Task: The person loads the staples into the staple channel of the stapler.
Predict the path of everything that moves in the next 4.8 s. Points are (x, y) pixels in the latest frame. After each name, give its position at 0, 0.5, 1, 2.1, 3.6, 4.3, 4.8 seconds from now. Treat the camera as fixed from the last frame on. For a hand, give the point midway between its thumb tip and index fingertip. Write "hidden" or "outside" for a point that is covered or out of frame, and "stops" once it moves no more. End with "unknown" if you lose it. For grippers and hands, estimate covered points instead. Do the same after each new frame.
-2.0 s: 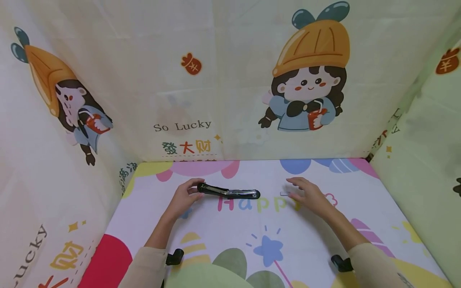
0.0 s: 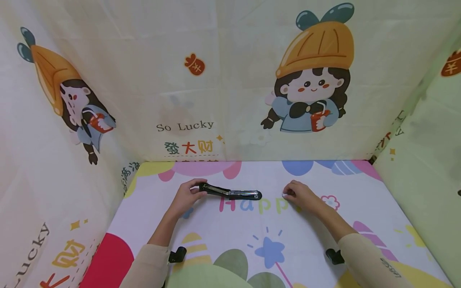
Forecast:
small strip of silver staples: (286, 194) (287, 193) (282, 193) (251, 188) (234, 191) stops
right hand: (286, 197) (287, 197) (283, 196) (250, 190) (236, 195) stops

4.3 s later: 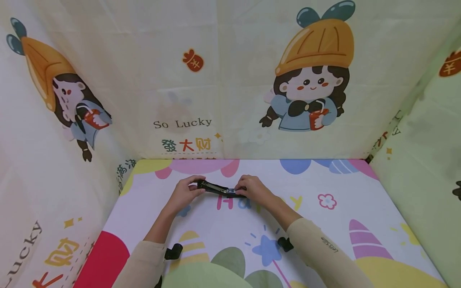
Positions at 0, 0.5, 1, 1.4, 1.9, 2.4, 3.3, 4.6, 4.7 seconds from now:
right hand: (234, 194) (234, 193) (236, 194) (236, 195) (237, 197) (243, 197) (247, 196) (256, 196) (256, 196)

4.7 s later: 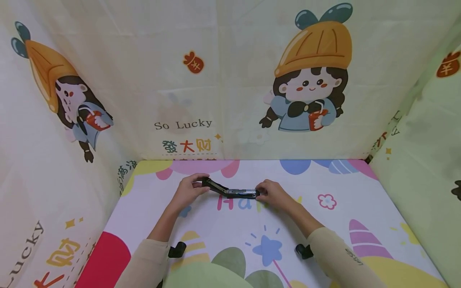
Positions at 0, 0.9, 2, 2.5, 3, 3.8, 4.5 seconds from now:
black stapler: (230, 192) (236, 191) (245, 189) (248, 190) stops
left hand: (208, 184) (223, 182) (245, 186) (250, 189) stops

